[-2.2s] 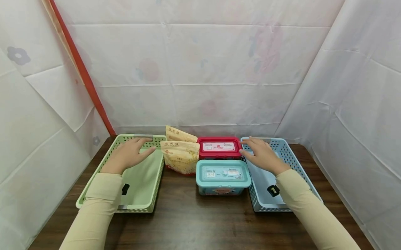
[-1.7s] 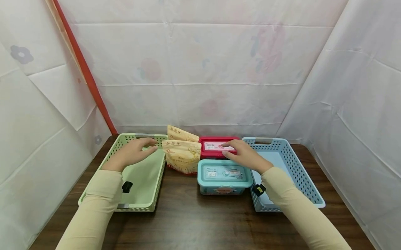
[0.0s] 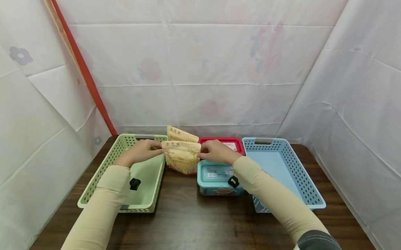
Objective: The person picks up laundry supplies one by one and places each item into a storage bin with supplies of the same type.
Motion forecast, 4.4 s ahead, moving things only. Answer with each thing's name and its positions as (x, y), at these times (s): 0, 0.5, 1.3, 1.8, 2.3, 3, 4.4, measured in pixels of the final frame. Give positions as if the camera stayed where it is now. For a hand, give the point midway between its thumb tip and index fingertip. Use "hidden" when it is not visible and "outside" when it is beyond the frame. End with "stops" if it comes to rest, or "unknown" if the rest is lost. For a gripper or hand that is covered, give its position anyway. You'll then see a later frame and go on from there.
yellow soap pouch: (182, 156) (182, 156) (181, 154) (181, 149) (181, 146) (179, 140) (164, 137)
left hand: (159, 151) (158, 153) (157, 151) (157, 144) (157, 140) (154, 132) (139, 129)
right hand: (193, 158) (194, 157) (193, 153) (194, 147) (193, 144) (191, 136) (177, 132)

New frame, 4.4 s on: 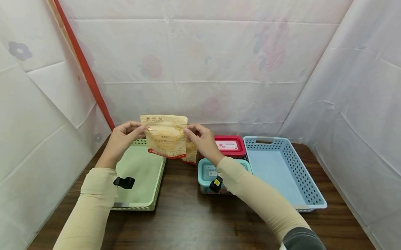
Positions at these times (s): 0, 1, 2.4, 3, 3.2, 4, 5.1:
yellow soap pouch: (165, 136) (142, 134) (138, 137) (138, 141) stops
left hand: (139, 128) (113, 127) (111, 132) (111, 135) (112, 136) stops
right hand: (178, 130) (155, 127) (150, 131) (149, 136) stops

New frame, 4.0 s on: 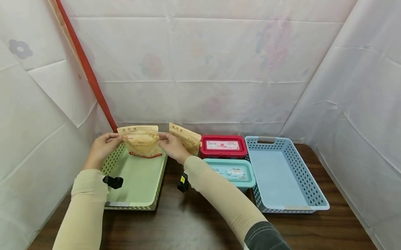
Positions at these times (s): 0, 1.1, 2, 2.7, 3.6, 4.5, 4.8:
left hand: (115, 137) (116, 136) (110, 134) (111, 134) (119, 130) (135, 130) (142, 133)
right hand: (152, 138) (153, 137) (156, 134) (155, 133) (160, 133) (185, 139) (192, 142)

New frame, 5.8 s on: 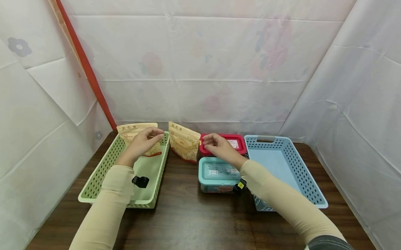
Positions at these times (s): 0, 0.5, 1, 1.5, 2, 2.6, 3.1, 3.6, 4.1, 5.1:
left hand: (157, 134) (161, 133) (163, 132) (164, 131) (165, 129) (165, 129) (164, 131) (162, 134) stops

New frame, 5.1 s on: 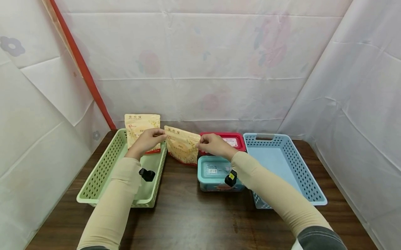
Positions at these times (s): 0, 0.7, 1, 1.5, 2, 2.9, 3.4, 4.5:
yellow soap pouch: (182, 145) (183, 143) (183, 140) (183, 137) (183, 136) (182, 134) (180, 132) (162, 132)
left hand: (161, 135) (161, 132) (160, 129) (160, 127) (159, 125) (157, 123) (154, 121) (135, 122)
right hand: (192, 147) (194, 144) (194, 140) (195, 135) (195, 133) (195, 129) (195, 127) (177, 128)

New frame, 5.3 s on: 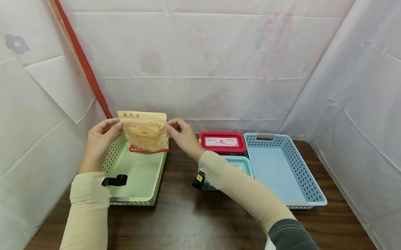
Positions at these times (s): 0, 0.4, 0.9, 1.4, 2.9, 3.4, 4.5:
yellow soap pouch: (145, 131) (139, 133) (135, 137) (135, 141) (137, 147) stops
left hand: (116, 122) (108, 124) (104, 128) (106, 133) (109, 139) (109, 139) (104, 135)
right hand: (159, 126) (152, 128) (148, 132) (148, 135) (149, 144) stops

